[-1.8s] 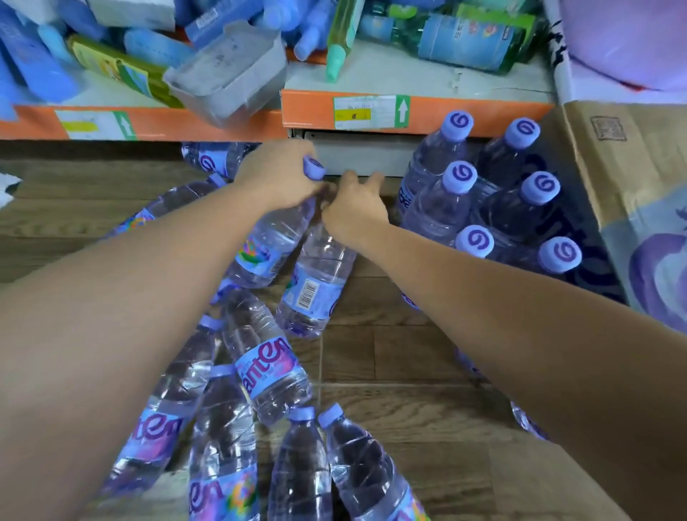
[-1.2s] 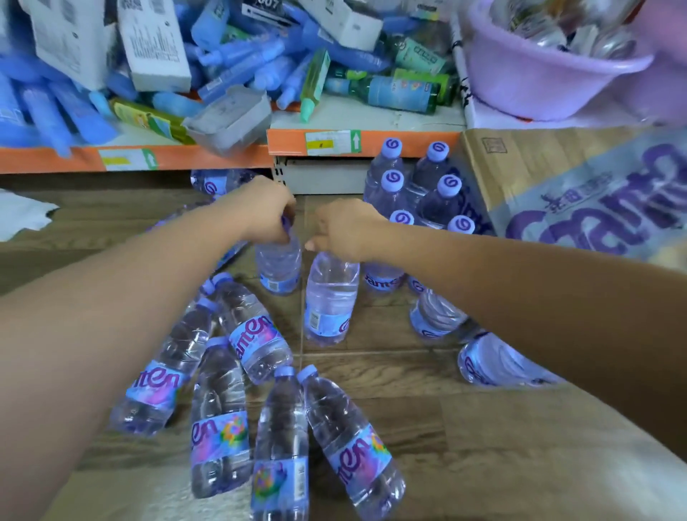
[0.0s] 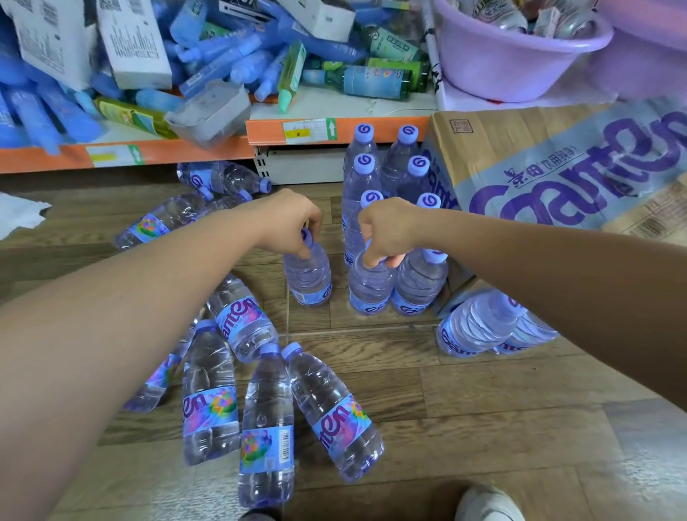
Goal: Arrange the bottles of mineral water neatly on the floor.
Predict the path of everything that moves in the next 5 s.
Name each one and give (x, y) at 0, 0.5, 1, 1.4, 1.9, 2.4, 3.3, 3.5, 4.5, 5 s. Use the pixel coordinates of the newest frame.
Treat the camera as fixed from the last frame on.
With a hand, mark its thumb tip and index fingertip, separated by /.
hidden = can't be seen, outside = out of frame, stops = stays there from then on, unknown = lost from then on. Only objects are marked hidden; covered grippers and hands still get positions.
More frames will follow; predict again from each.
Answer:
clear water bottle with purple cap: (308, 273) (308, 273) (308, 270) (309, 270) (311, 250) (311, 252) (308, 192) (313, 183) (325, 179) (324, 175)
clear water bottle with purple cap: (370, 283) (367, 279) (366, 278) (366, 277) (364, 266) stops
clear water bottle with purple cap: (419, 283) (419, 283) (419, 283) (419, 283) (420, 279) (414, 280) (414, 258) stops
left hand: (311, 257)/(311, 243) (311, 253)/(311, 240) (314, 248)/(312, 233) (315, 248)/(313, 232) (310, 232)/(316, 220) (313, 234)/(316, 220) (306, 160)/(300, 150) (311, 144)/(309, 137) (321, 142)/(325, 132) (325, 150)/(329, 120)
right hand: (368, 263)/(369, 247) (350, 257)/(369, 240) (353, 250)/(369, 237) (349, 247)/(375, 238) (420, 269)/(429, 238) (422, 258)/(425, 245) (360, 147)/(360, 124) (356, 149)/(360, 122) (346, 148)/(360, 121) (341, 150)/(357, 121)

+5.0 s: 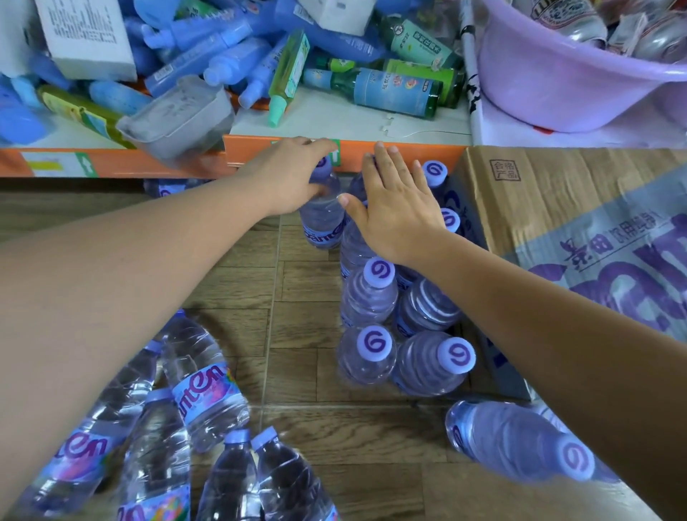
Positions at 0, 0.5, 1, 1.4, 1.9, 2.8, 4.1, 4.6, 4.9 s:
clear water bottle with purple cap: (322, 209) (315, 174) stops
clear water bottle with purple cap: (203, 385) (203, 385) (203, 385) (204, 368) (188, 346) (205, 305) (307, 316) (299, 305) (299, 305)
clear water bottle with purple cap: (292, 481) (292, 481) (292, 481) (325, 516) (320, 486) (305, 253) (310, 208) (295, 243) (295, 243)
left hand: (324, 185)/(332, 144) (178, 295)/(182, 275) (170, 317)/(181, 308) (201, 288)/(185, 302) (191, 285)/(177, 277) (212, 263)/(205, 249) (322, 288)/(323, 263) (203, 329)/(205, 299) (152, 383)/(167, 366)
right hand: (344, 193)/(369, 152) (199, 289)/(211, 237) (246, 372)/(253, 330) (253, 454)/(278, 433) (268, 426)/(265, 422) (297, 228)/(295, 206) (298, 199)/(307, 189) (207, 205)/(238, 199) (209, 415)/(219, 404)

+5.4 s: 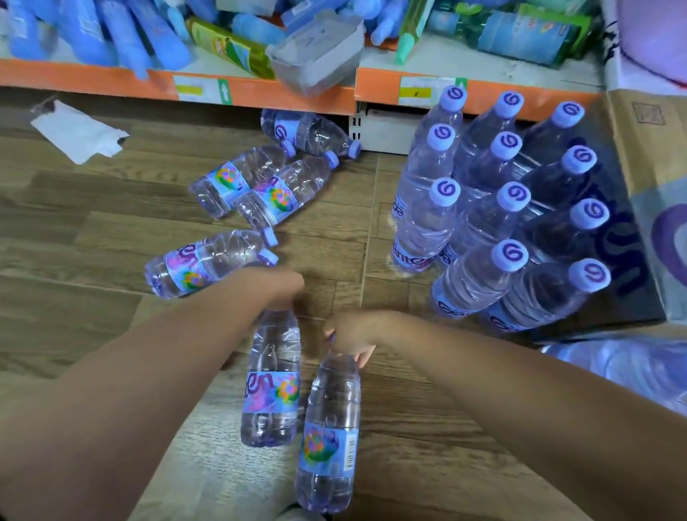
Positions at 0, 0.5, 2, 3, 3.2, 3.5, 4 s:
clear water bottle with purple cap: (273, 376) (294, 393) (376, 283) (398, 131) stops
clear water bottle with purple cap: (330, 428) (354, 401) (440, 304) (454, 224) stops
left hand: (282, 303)/(283, 307) (319, 316)/(309, 305) (369, 246)/(372, 222) (385, 109)/(385, 102) (413, 102)/(398, 89) (420, 77)/(380, 74) (417, 85)/(380, 79)
right hand: (335, 348)/(328, 342) (353, 319)/(357, 326) (430, 256)/(424, 245) (450, 110)/(461, 80) (445, 112)/(454, 86) (445, 112)/(455, 84) (443, 114)/(451, 89)

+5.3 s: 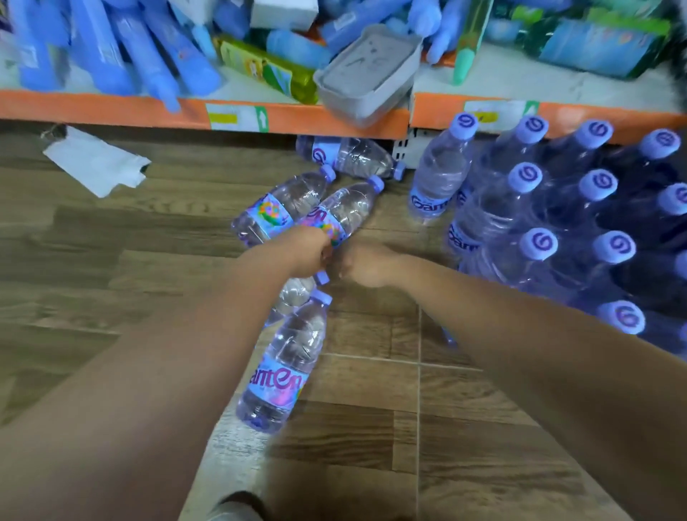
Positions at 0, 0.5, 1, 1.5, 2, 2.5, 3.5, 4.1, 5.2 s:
clear water bottle with purple cap: (284, 363) (284, 370) (355, 344) (422, 260) (434, 214) (453, 179) (463, 187) (446, 190) (446, 190)
clear water bottle with purple cap: (292, 295) (275, 307) (254, 321) (337, 311) (397, 274) (437, 283) (460, 276) (450, 278) (469, 243)
clear water bottle with purple cap: (279, 206) (279, 206) (279, 206) (279, 206) (279, 206) (279, 206) (279, 206) (279, 206) (281, 235)
clear water bottle with purple cap: (338, 214) (338, 214) (338, 214) (338, 214) (338, 214) (338, 214) (338, 214) (338, 214) (334, 237)
left hand: (314, 262)/(315, 264) (314, 271)/(319, 261) (311, 299)/(295, 286) (360, 274)/(346, 268) (409, 257)/(419, 238) (443, 263)/(454, 245) (482, 222)/(462, 241) (489, 229)/(459, 229) (319, 215)/(318, 200)
right hand: (342, 273)/(346, 275) (305, 307)/(314, 304) (370, 286)/(365, 284) (426, 223)/(417, 212) (427, 177)/(442, 156) (451, 180)/(448, 160) (473, 160)/(474, 157) (461, 131)/(450, 133) (356, 186)/(365, 178)

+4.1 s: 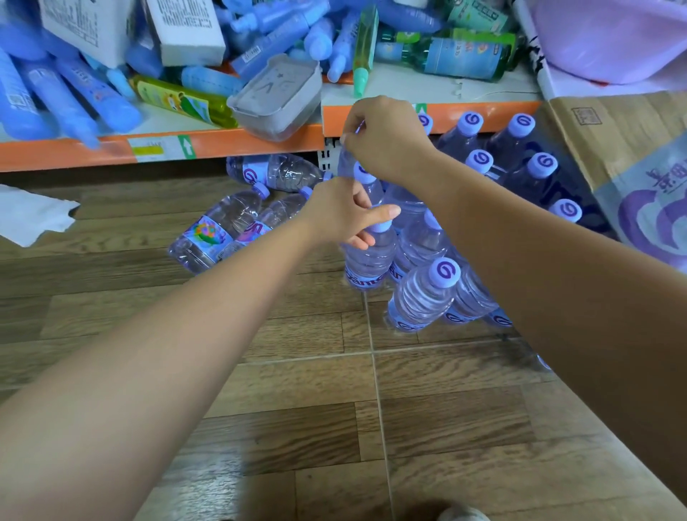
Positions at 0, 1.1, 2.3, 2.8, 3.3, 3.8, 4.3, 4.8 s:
clear water bottle with purple cap: (217, 229) (220, 252) (190, 318) (312, 304) (296, 308) (297, 298) (292, 280) (254, 236)
clear water bottle with purple cap: (266, 222) (260, 237) (295, 342) (371, 318) (367, 314) (368, 308) (369, 300) (369, 300)
left hand: (395, 209)/(372, 214) (256, 228)/(256, 216) (231, 290)/(221, 265) (317, 282)/(310, 250) (307, 283)/(304, 253) (302, 272)/(306, 252) (283, 252)/(292, 242) (260, 202)/(250, 198)
right hand: (356, 130)/(349, 134) (288, 198)/(297, 191) (299, 287)/(285, 290) (373, 284)/(355, 272) (372, 288)/(360, 272) (371, 294)/(356, 275) (335, 269)/(357, 252) (300, 197)/(305, 203)

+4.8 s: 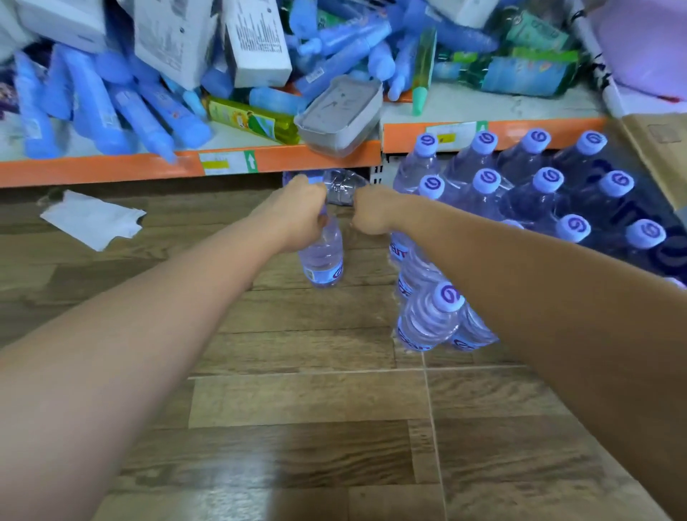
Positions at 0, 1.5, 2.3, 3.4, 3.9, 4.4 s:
clear water bottle with purple cap: (321, 249) (316, 222) (345, 230) (375, 231) (383, 231) (383, 231)
clear water bottle with purple cap: (336, 186) (355, 199) (374, 191) (377, 162) stops
left hand: (326, 216)/(316, 212) (332, 191)/(320, 176) (361, 202)/(354, 180) (369, 205)/(390, 200) (378, 168)/(377, 156) (448, 181)/(444, 154)
right hand: (362, 212)/(364, 217) (349, 167)/(351, 164) (369, 161)/(369, 142) (401, 152)/(402, 121) (406, 166)/(403, 152) (508, 173)/(495, 159)

